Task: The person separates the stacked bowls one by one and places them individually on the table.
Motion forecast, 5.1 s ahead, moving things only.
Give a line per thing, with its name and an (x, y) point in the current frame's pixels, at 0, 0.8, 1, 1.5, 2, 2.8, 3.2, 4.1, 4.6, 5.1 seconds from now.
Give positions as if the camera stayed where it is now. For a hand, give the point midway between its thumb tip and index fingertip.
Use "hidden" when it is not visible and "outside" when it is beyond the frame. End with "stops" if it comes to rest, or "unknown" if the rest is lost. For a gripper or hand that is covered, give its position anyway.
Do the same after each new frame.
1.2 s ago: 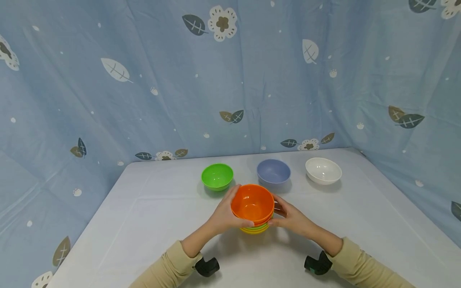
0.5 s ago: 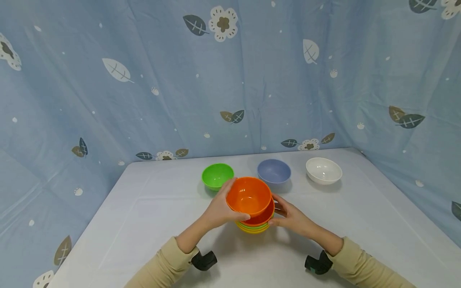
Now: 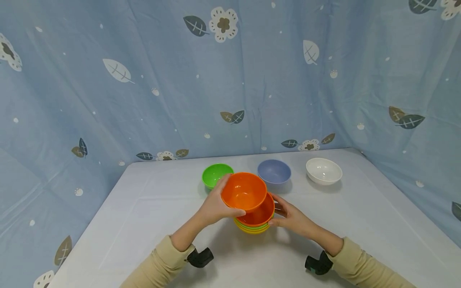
orange plastic bowl: (244, 192) (234, 185) (230, 185) (216, 183) (202, 181) (187, 181) (181, 182) (173, 180) stops
left hand: (237, 192) (226, 186) (223, 185) (208, 183) (194, 182) (178, 183) (172, 183) (162, 180) stops

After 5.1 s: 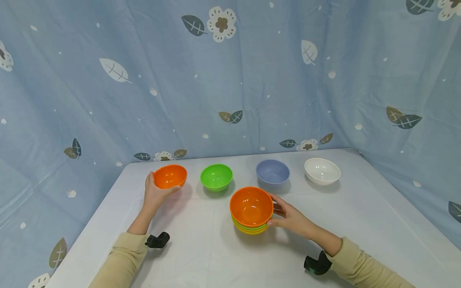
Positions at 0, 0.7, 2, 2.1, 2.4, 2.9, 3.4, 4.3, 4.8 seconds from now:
left hand: (160, 179) (159, 181) (158, 185) (158, 185) (156, 185) (159, 181) (177, 183) (215, 201) (231, 209)

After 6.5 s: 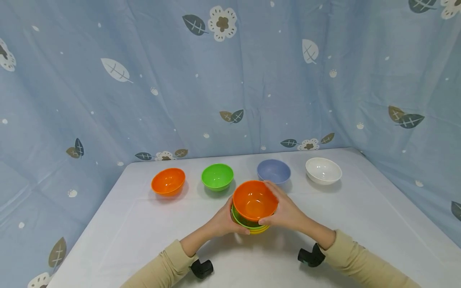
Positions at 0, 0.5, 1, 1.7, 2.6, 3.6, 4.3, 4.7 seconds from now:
orange plastic bowl: (256, 201) (274, 188) (297, 183) (324, 189) (337, 200) (340, 205) stops
right hand: (259, 202) (278, 189) (302, 184) (330, 191) (343, 202) (346, 210) (347, 210) (343, 204)

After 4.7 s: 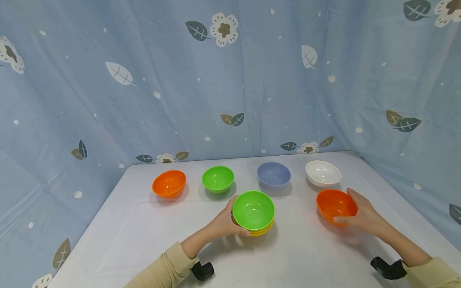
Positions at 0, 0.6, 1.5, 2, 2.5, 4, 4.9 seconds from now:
green plastic bowl: (254, 210) (254, 210) (254, 210) (254, 210) (253, 210) (258, 205) (289, 195)
right hand: (342, 206) (315, 198) (271, 207) (260, 210) (259, 212) (263, 206) (295, 196)

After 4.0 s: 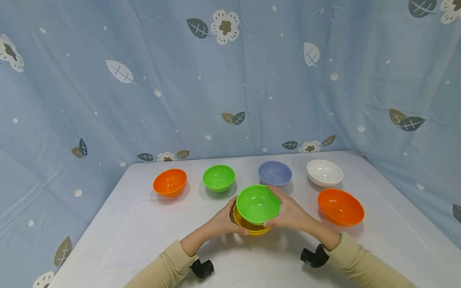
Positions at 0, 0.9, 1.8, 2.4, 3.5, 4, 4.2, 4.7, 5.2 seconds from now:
green plastic bowl: (259, 205) (290, 194) (293, 205) (290, 211) stops
yellow plastic bowl: (251, 226) (251, 226) (252, 213) stops
right hand: (264, 206) (297, 196) (298, 206) (294, 212) (289, 212) (269, 212) (263, 212) (258, 214) (259, 215)

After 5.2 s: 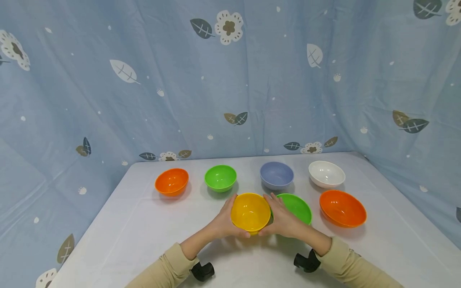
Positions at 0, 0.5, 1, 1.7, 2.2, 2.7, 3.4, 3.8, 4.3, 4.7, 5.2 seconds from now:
yellow plastic bowl: (251, 213) (250, 213) (250, 212) (243, 205) (229, 199) (218, 201) (207, 208) (206, 212) stops
yellow plastic bowl: (254, 234) (254, 233) (254, 233) (253, 226) (251, 218) (249, 216) (248, 216) (248, 215) (248, 215) (248, 215) hidden
left hand: (241, 214) (241, 214) (241, 213) (234, 206) (220, 200) (208, 203) (198, 210) (196, 214) (197, 215) stops

